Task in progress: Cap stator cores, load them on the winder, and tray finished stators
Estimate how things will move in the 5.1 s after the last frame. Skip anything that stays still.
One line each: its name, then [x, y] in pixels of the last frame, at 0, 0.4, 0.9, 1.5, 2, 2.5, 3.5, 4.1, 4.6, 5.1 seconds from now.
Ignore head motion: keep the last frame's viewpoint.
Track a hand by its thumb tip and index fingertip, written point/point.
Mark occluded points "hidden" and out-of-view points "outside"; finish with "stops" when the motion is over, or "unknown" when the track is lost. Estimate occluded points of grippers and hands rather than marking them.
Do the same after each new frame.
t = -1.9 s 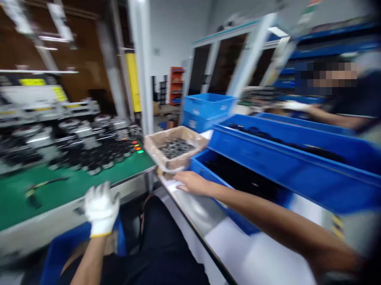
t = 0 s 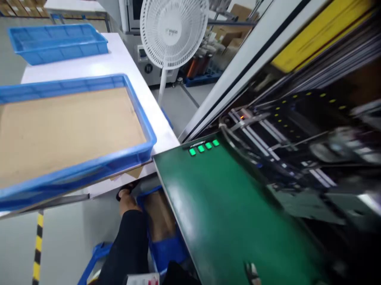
yellow and black wire cutters: [252, 275] outside outside outside outside outside outside outside outside outside

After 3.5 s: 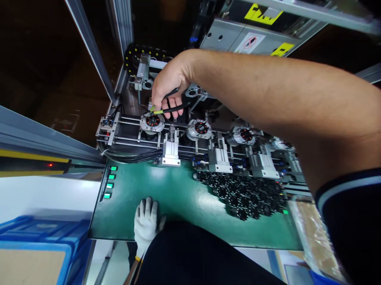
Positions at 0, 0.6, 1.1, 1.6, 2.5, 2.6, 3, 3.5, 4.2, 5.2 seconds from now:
yellow and black wire cutters: [161, 111] [160, 111] [212, 116] [206, 118] [201, 121] [200, 121] [200, 122] [236, 114] [251, 125] [248, 127]
right hand: [157, 103]/[175, 110] [159, 115]/[160, 118] [228, 117]/[229, 125] [221, 119]/[223, 126] [213, 121]/[218, 127] [212, 121]/[218, 127] [213, 125]/[218, 130] [266, 117]/[258, 122] [273, 127]/[284, 133] [268, 129]/[275, 134]

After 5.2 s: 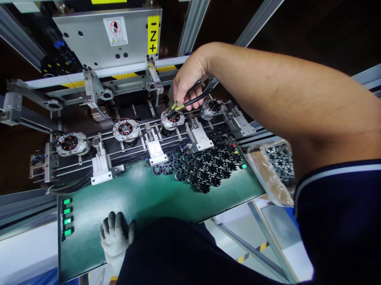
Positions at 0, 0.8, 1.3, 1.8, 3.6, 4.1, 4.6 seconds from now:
yellow and black wire cutters: [182, 106] [227, 86] [237, 90] [231, 90] hidden [160, 196] [161, 196]
copper-wound stator: [70, 143] [70, 143] [70, 143] [70, 143] [70, 143] [67, 149] [37, 158]
right hand: [177, 108]/[186, 110] [223, 93]/[223, 92] [227, 93]/[237, 95] [223, 96]/[232, 95] unknown

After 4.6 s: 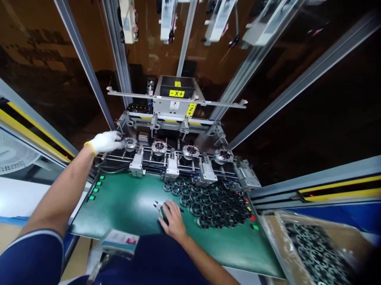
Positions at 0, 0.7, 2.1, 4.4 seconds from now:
copper-wound stator: [119, 140] [121, 210] hidden [127, 198]
copper-wound stator: [159, 146] [159, 144] hidden [137, 197]
left hand: [125, 148]/[122, 147] [125, 214]/[125, 212] [198, 157]/[192, 153] [194, 161]/[188, 152]
right hand: [163, 213]/[162, 203] [157, 151]/[161, 148] [161, 220]/[166, 206] [183, 193]/[182, 184]

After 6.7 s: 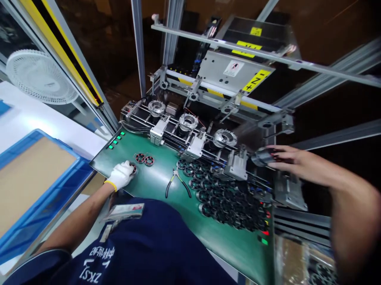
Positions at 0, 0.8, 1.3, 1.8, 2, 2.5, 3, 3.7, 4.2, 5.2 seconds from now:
copper-wound stator: [262, 157] [148, 163] hidden hidden hidden [140, 175] stops
black-capped stator core: hidden hidden [197, 201] [162, 180] [155, 171] [158, 98] [159, 102] stops
left hand: [134, 174]/[131, 171] [152, 166]/[152, 156] [157, 185]/[161, 165] [164, 192]/[164, 169] [150, 180]/[149, 159] [127, 166]/[122, 156] [127, 166]/[122, 155] [128, 165]/[122, 154] [128, 163]/[124, 153] [127, 164]/[124, 156]
right hand: [252, 160]/[248, 161] [182, 196]/[186, 190] [191, 201]/[190, 200] [163, 190]/[164, 192] [152, 174]/[156, 180] [158, 103]/[156, 102] [156, 105]/[158, 107] [161, 110]/[158, 107] [164, 188]/[171, 179] [192, 122]/[191, 121]

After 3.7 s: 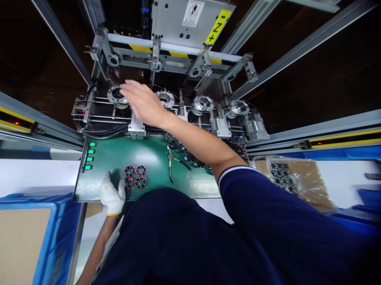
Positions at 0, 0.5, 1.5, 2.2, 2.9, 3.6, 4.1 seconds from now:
black-capped stator core: hidden hidden [173, 96] [164, 98] stops
black-capped stator core: hidden hidden hidden hidden [210, 164] [216, 110] [209, 97]
right hand: [130, 103]/[123, 100] [167, 178]/[170, 166] [170, 104]/[168, 102] [165, 105]/[161, 99] [203, 170]/[202, 165] [215, 121]/[211, 119] [207, 104]/[203, 102]

